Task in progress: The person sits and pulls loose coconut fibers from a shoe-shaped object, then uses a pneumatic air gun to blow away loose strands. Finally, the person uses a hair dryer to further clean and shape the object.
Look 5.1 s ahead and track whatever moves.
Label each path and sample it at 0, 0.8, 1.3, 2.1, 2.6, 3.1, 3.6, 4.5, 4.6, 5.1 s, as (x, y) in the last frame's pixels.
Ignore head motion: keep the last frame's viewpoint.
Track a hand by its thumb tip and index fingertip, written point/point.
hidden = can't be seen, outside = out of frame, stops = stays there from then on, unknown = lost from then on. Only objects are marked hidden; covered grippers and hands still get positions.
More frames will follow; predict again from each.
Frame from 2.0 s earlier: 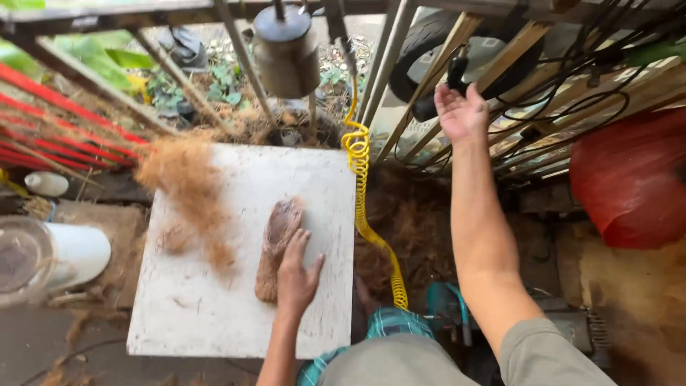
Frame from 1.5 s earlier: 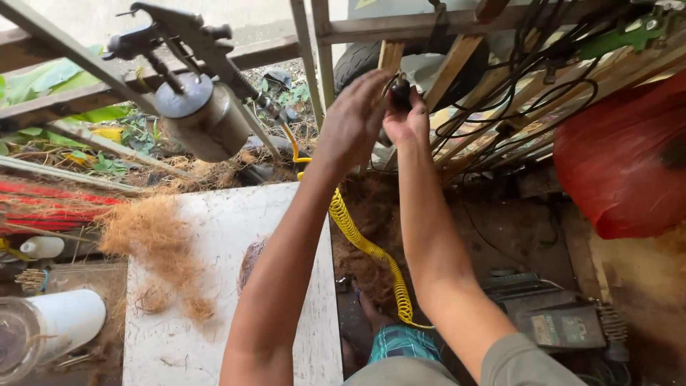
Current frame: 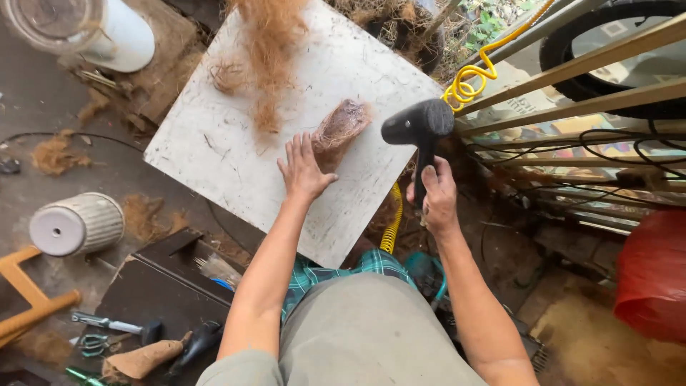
black hair dryer: (420, 127) (396, 127) (404, 142) (377, 200) (431, 209) (427, 214) (410, 209) (344, 226) (340, 226) (366, 230)
coconut fiber shoe: (336, 134) (328, 138) (316, 159) (295, 195) (298, 203) (304, 206) (277, 205) (266, 212) (264, 213) (272, 217)
left hand: (338, 181)/(306, 135) (339, 166)/(312, 132) (313, 177)/(301, 144) (299, 216)/(276, 180) (301, 225)/(278, 190) (304, 227)/(285, 192) (277, 224)/(259, 194) (294, 233)/(247, 203) (299, 236)/(246, 201) (302, 237)/(250, 204)
right hand: (430, 165)/(423, 161) (405, 167)/(398, 164) (414, 190)/(405, 179) (400, 258)/(380, 237) (440, 275)/(428, 245) (434, 278)/(428, 249) (416, 275)/(406, 250) (374, 294)/(355, 266) (371, 296)/(353, 268) (393, 307)/(372, 271)

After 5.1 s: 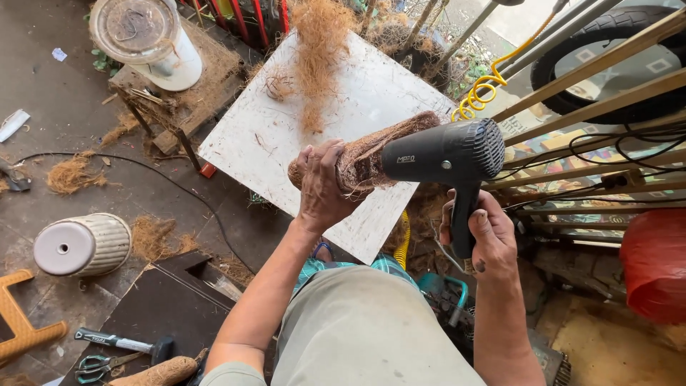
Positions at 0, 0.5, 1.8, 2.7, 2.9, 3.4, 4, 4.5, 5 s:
black hair dryer: (449, 157) (443, 163) (477, 152) (454, 149) (431, 155) (404, 147) (388, 128) (406, 120) (405, 137)
coconut fiber shoe: (361, 158) (359, 158) (368, 152) (365, 141) (354, 141) (330, 147) (310, 154) (317, 163) (316, 183)
left hand: (375, 189)/(343, 147) (373, 187)/(345, 146) (374, 177)/(355, 139) (373, 166)/(350, 128) (364, 165)/(339, 128) (344, 169)/(316, 134) (327, 175)/(294, 136) (333, 181)/(294, 151) (340, 192)/(294, 182)
right hand: (480, 213)/(453, 194) (478, 218)/(449, 199) (497, 211)/(480, 191) (475, 206)/(455, 189) (457, 205)/(441, 187) (431, 195)/(414, 177) (426, 176)/(402, 165) (451, 166)/(422, 157) (458, 178)/(424, 171)

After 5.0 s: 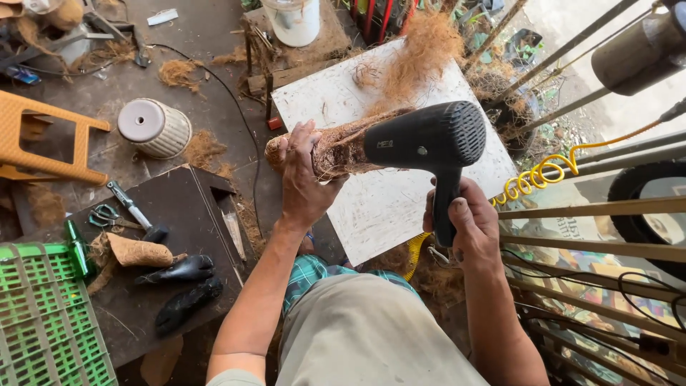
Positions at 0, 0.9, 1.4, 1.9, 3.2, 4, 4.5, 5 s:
black hair dryer: (431, 140) (374, 137) (358, 138) (359, 146) (367, 144) (395, 125) (360, 149) (385, 139)
coconut fiber shoe: (339, 148) (301, 147) (287, 150) (290, 149) stops
left hand: (355, 168)/(320, 136) (320, 173)/(281, 133) (310, 175)/(265, 137) (317, 172)/(274, 138) (313, 176)/(266, 143) (307, 175)/(261, 143) (309, 176)/(269, 144) (311, 176)/(272, 144)
right hand: (459, 200)/(434, 182) (408, 193)/(385, 176) (390, 190)/(374, 171) (393, 196)/(377, 177) (396, 197)/(381, 178) (412, 183)/(403, 171) (396, 206)/(375, 186) (415, 198)/(396, 180)

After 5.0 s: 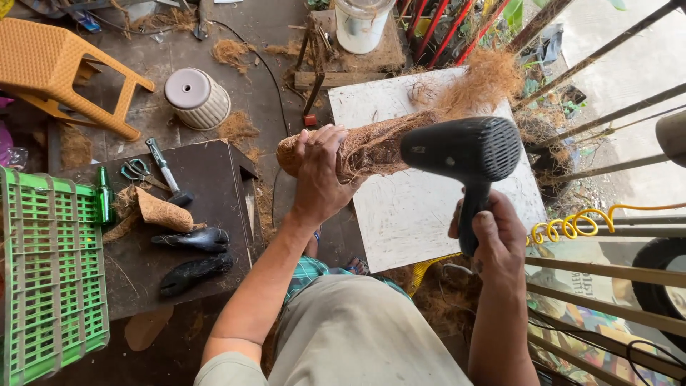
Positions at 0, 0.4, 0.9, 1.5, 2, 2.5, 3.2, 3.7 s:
black hair dryer: (465, 152) (502, 148) (452, 166) (475, 165) (470, 170) (507, 156) (472, 164) (447, 187)
coconut fiber shoe: (359, 148) (365, 150) (369, 157) (377, 153) (377, 155) (372, 157) (344, 172) (277, 196)
left hand: (369, 173)/(346, 135) (376, 174)/(352, 136) (384, 185)/(365, 141) (387, 179)/(367, 140) (384, 182)/(367, 141) (382, 180)/(358, 144) (352, 197)/(323, 161) (293, 218)/(244, 192)
right hand: (484, 214)/(464, 193) (508, 210)/(496, 191) (478, 225)/(453, 204) (498, 228)/(474, 205) (493, 230)/(468, 208) (512, 214)/(499, 196) (467, 195)/(477, 186) (435, 210)/(443, 203)

